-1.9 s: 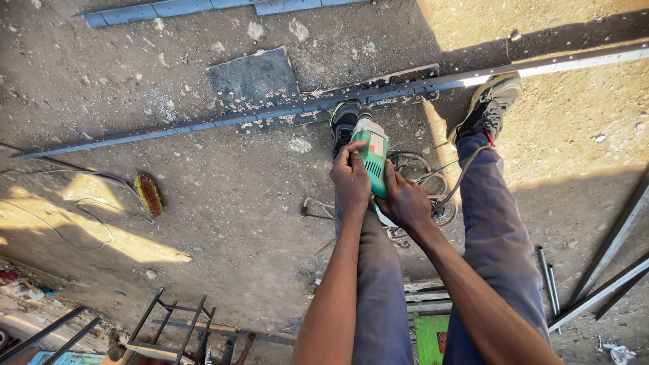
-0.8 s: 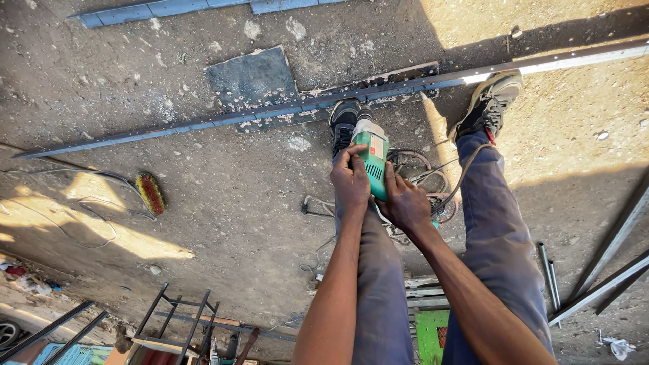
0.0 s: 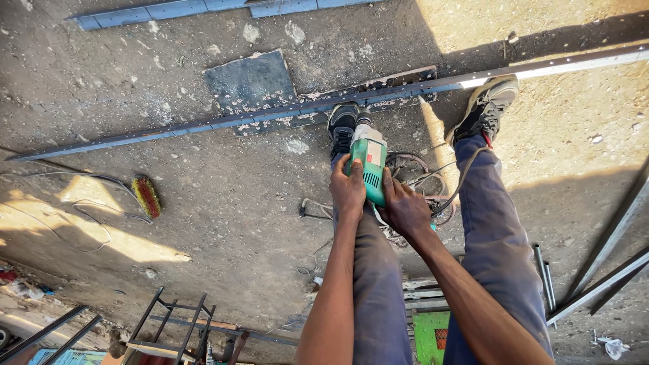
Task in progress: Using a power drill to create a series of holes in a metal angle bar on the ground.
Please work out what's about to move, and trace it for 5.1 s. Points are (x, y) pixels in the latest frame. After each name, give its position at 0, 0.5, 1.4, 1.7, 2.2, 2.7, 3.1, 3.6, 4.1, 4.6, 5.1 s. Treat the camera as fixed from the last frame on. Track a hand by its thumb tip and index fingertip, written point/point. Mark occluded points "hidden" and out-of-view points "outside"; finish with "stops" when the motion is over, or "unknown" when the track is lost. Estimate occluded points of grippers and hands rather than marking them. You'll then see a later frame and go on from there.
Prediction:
green and silver corded power drill: (369, 162) (373, 160) (376, 151) (374, 150) (373, 151) (373, 151) (375, 149) (373, 147) (373, 152) (376, 149) (378, 148)
left hand: (354, 158)/(348, 152) (359, 155)/(354, 149) (374, 150)/(376, 146) (370, 148)/(374, 145) (371, 147)/(373, 146) (371, 149)/(375, 148) (375, 146)/(377, 144) (371, 141)/(376, 140) (374, 146)/(377, 146) (372, 144)/(376, 144) (371, 141)/(376, 140)
right hand: (380, 205)/(386, 168) (382, 201)/(390, 165) (396, 186)/(392, 154) (399, 186)/(390, 153) (397, 186)/(390, 155) (396, 189)/(391, 157) (395, 185)/(392, 153) (396, 182)/(391, 153) (390, 189)/(393, 157) (399, 184)/(394, 153) (403, 180)/(394, 151)

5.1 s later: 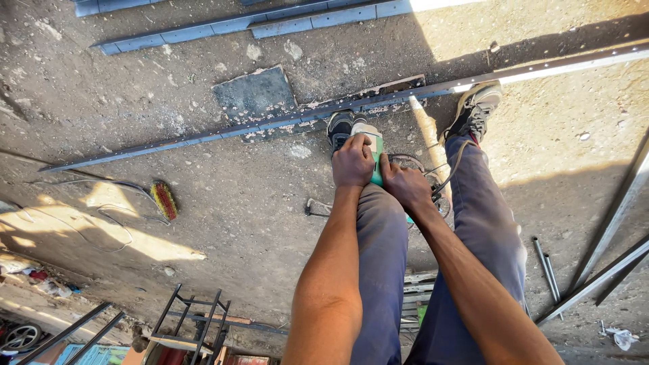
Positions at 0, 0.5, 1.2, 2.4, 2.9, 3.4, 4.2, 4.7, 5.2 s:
green and silver corded power drill: (369, 151) (369, 153) (369, 153) (367, 156) (365, 168) (375, 210) (339, 182) (335, 171) (338, 169)
left hand: (363, 146)/(367, 145) (363, 147)/(367, 147) (364, 147)/(367, 147) (360, 152)/(364, 151) (355, 157)/(356, 162) (361, 213)/(361, 197) (336, 180)/(325, 166) stops
right hand: (393, 179)/(384, 153) (393, 181)/(383, 155) (391, 181)/(384, 156) (394, 180)/(382, 158) (382, 197)/(378, 170) (384, 228)/(396, 207) (350, 211)/(355, 181) (349, 203)/(355, 176) (352, 202)/(356, 177)

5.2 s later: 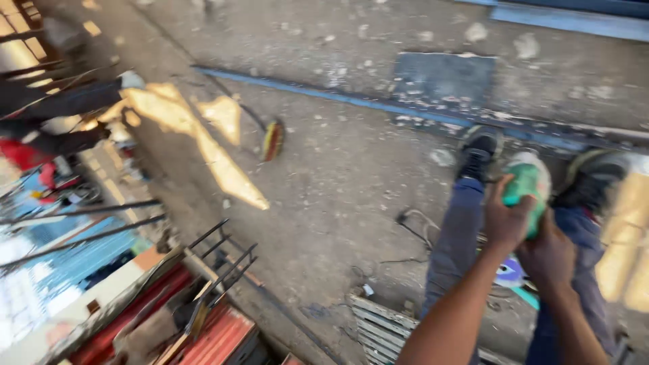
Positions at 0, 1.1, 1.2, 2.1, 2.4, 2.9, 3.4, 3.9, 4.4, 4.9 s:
green and silver corded power drill: (525, 191) (540, 184) (534, 183) (506, 181) (502, 183) (512, 181) stops
left hand: (530, 196)/(515, 176) (550, 185)/(538, 163) (547, 183)/(536, 162) (507, 185)/(494, 167) (510, 184)/(498, 170) (516, 182)/(507, 163) (522, 182)/(510, 165) (524, 183)/(513, 165) (525, 181)/(513, 164) (519, 175)/(507, 160)
right hand: (515, 235)/(537, 210) (529, 225)/(558, 202) (521, 227)/(546, 207) (490, 235)/(520, 201) (488, 230)/(518, 197) (491, 229)/(524, 200) (496, 231)/(526, 199) (498, 232)/(531, 200) (501, 233)/(532, 200) (501, 228)/(534, 194)

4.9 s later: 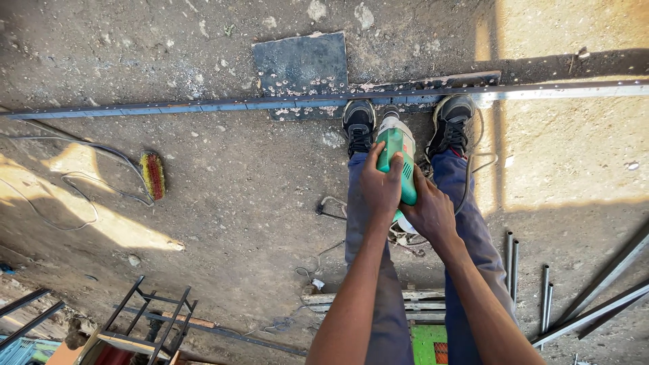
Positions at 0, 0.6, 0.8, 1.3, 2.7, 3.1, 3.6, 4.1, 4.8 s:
left hand: (396, 153)/(383, 141) (405, 151)/(407, 146) (404, 150)/(409, 146) (395, 156)/(403, 151) stops
right hand: (400, 204)/(415, 164) (415, 198)/(422, 163) (421, 193)/(426, 161) (413, 192)/(420, 162) (408, 197)/(413, 169) stops

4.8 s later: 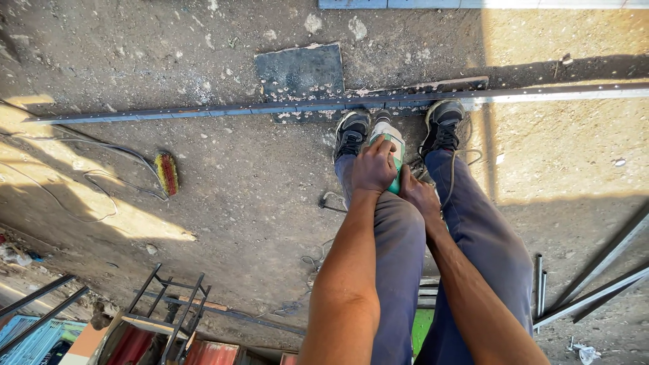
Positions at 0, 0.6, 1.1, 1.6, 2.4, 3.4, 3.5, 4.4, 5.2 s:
green and silver corded power drill: (388, 153) (388, 154) (390, 156) (388, 172) (357, 160) (367, 160) (367, 160) (367, 156) (367, 170)
left hand: (390, 156)/(393, 152) (387, 154)/(393, 151) (383, 155)/(389, 153) (383, 166)/(386, 165) (360, 152)/(342, 143) (373, 158)/(359, 146) (373, 158)/(360, 146) (373, 154)/(359, 142) (361, 163)/(353, 147)
right hand: (395, 193)/(406, 170) (400, 192)/(406, 166) (406, 187)/(408, 165) (404, 203)/(406, 176) (365, 200)/(374, 168) (369, 197)/(383, 173) (370, 196)/(383, 172) (372, 193)/(385, 169) (370, 186)/(378, 184)

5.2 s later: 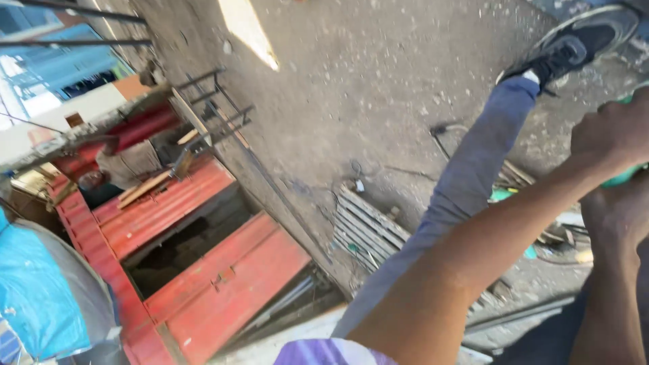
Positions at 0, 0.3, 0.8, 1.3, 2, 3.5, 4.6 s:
green and silver corded power drill: (631, 142) (637, 137) outside outside outside outside outside
left hand: outside outside/(642, 92) outside outside outside outside outside
right hand: (591, 162)/(612, 169) (590, 178)/outside (613, 185)/outside (616, 169)/outside (609, 168)/outside (625, 181)/outside (617, 168)/(647, 151)

